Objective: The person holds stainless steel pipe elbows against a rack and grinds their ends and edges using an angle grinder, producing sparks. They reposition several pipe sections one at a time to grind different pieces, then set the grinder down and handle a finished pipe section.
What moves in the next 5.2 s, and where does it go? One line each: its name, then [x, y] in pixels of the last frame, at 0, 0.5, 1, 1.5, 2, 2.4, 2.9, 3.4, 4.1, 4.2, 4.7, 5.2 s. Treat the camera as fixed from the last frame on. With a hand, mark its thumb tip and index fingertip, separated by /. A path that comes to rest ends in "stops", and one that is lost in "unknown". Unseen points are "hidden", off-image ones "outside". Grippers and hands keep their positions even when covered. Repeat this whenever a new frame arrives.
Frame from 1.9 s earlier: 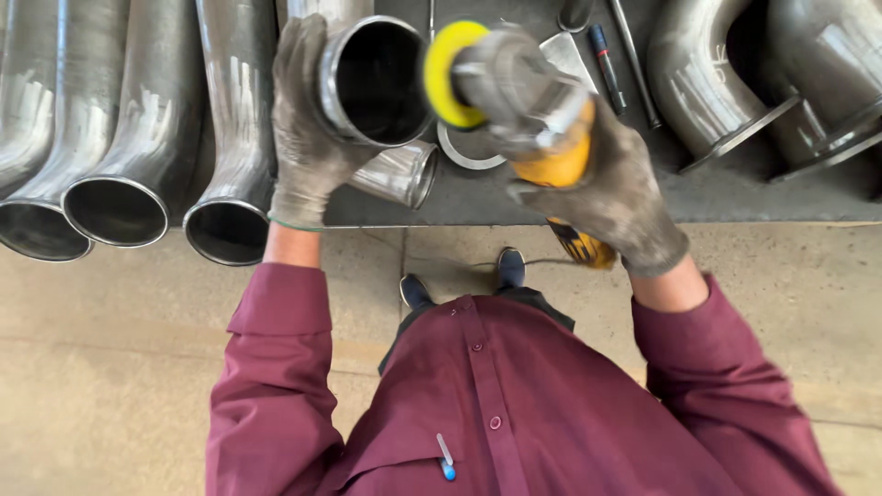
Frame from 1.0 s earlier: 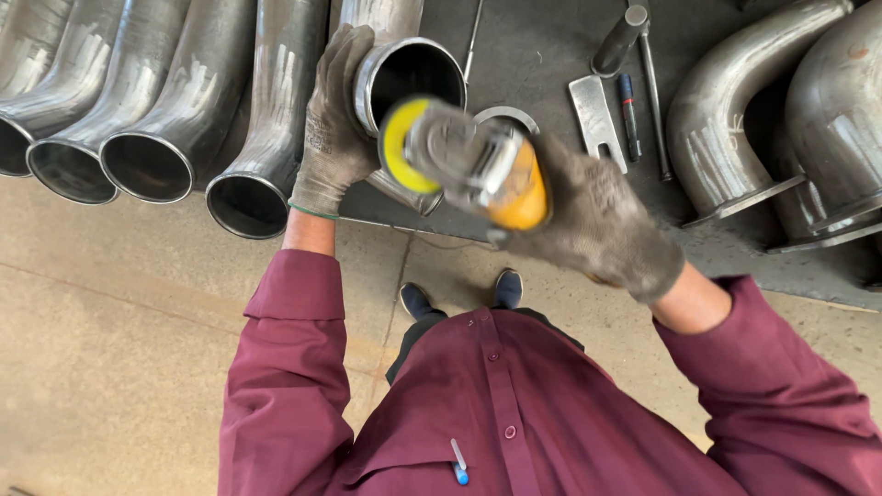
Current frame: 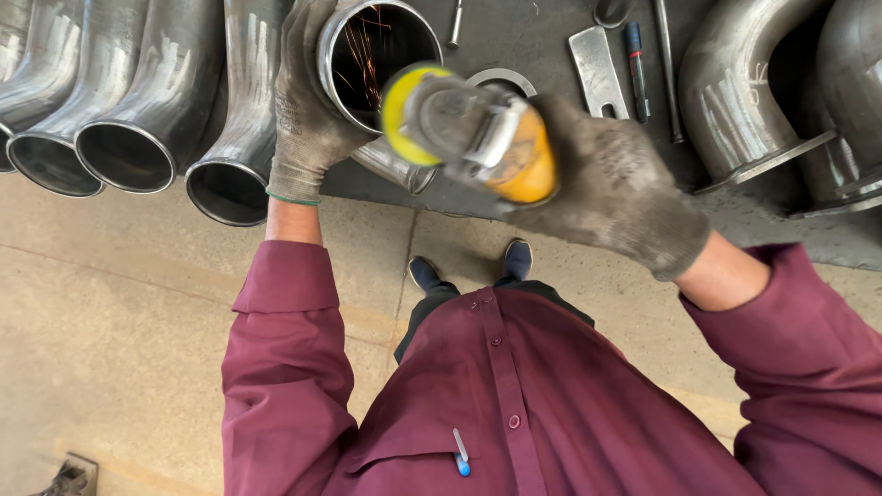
yellow angle grinder: [493, 142] [540, 94] [513, 62] [528, 72] [530, 125] [536, 130] [543, 101] [443, 215] [622, 186] [628, 184] [629, 183] [634, 178]
steel pipe elbow: [375, 41] [374, 43] [366, 32] [370, 38] [365, 38] [365, 39] [371, 45] [361, 41] [371, 68] stops
steel pipe elbow: [393, 163] [393, 163] [393, 163] [393, 163] [393, 163] [393, 163] [393, 163] [393, 163] [395, 147] [389, 148] [326, 127] [313, 109]
left hand: [408, 106]/outside [405, 105]/outside [412, 103]/outside [409, 105]/outside [409, 109]/outside [408, 109]/outside [405, 107]/outside [396, 109]/[293, 7] [443, 138]/[329, 98] [439, 138]/[328, 90] [332, 163]/[310, 92] [299, 166]/[290, 116]
right hand: [511, 218]/[531, 112] [529, 174]/[576, 68] [513, 161]/[547, 36] [514, 164]/[541, 53] [510, 202]/[540, 100] [519, 205]/[558, 94] [520, 166]/[552, 72] [452, 276]/[480, 173] [621, 200]/[587, 149] [628, 193]/[590, 143] [631, 191]/[594, 145] [635, 197]/[598, 150]

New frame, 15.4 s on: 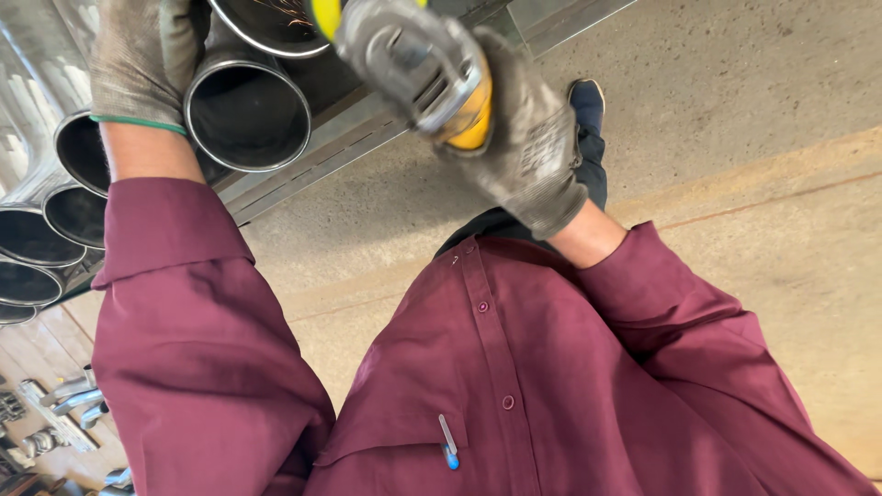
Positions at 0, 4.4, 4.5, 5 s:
yellow angle grinder: [434, 83] outside [490, 3] [410, 135]
steel pipe elbow: [269, 17] outside outside outside
left hand: outside outside outside [36, 121]/[7, 38]
right hand: [427, 122]/[478, 29] [462, 59]/outside [472, 108]/outside [421, 196]/[406, 121]

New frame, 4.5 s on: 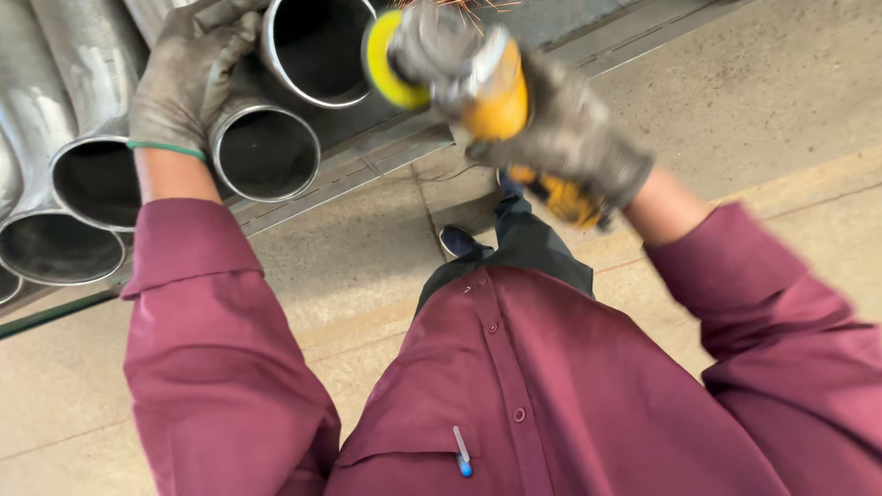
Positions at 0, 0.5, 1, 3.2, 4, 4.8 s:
yellow angle grinder: [480, 90] [412, 178] [639, 26] outside hidden hidden
steel pipe elbow: [303, 34] [287, 16] [287, 16] [287, 16] hidden hidden
left hand: [253, 17]/outside [115, 144]/[99, 76] [547, 219]/[565, 187] [459, 358]/[441, 361] [314, 374]/[296, 367] [10, 265]/[9, 266]
right hand: [466, 159]/[467, 68] [424, 225]/[404, 168] [656, 61]/[589, 14] outside [342, 291]/[343, 269] [95, 308]/[80, 283]

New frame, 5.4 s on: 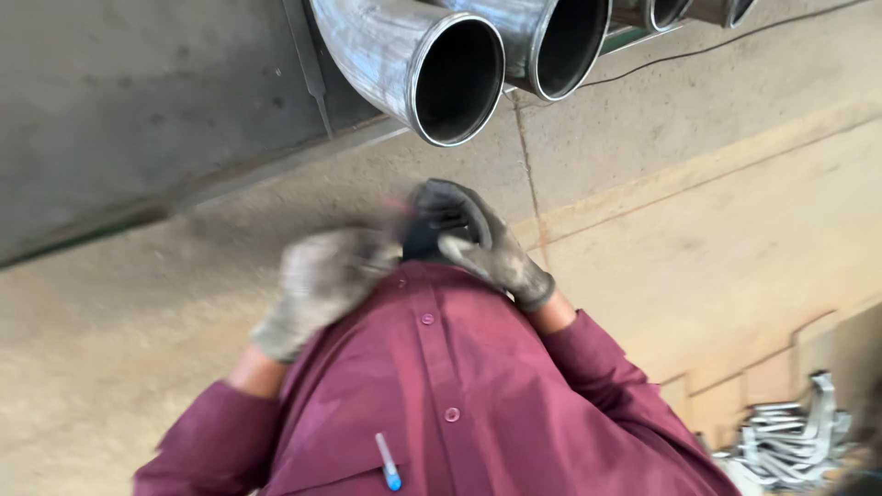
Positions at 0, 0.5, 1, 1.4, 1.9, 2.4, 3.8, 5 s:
steel pipe elbow: [386, 55] [386, 55] outside outside [118, 90] [108, 73] hidden [109, 67]
red-handled deburring tool: [395, 220] [479, 196] [379, 131] [223, 193] [333, 229] [302, 155] [265, 237] [295, 147]
left hand: [388, 255]/[376, 246] [401, 145]/[372, 46] [319, 138]/outside [127, 200]/[91, 98] [251, 198]/[289, 137] [222, 163]/[256, 121] unknown
right hand: [443, 231]/[437, 189] [450, 189]/[457, 158] [342, 106]/[347, 136] [179, 187]/[189, 176] [321, 230]/[330, 206] [308, 177]/[310, 149] [256, 170]/[249, 214] [321, 140]/[311, 152]

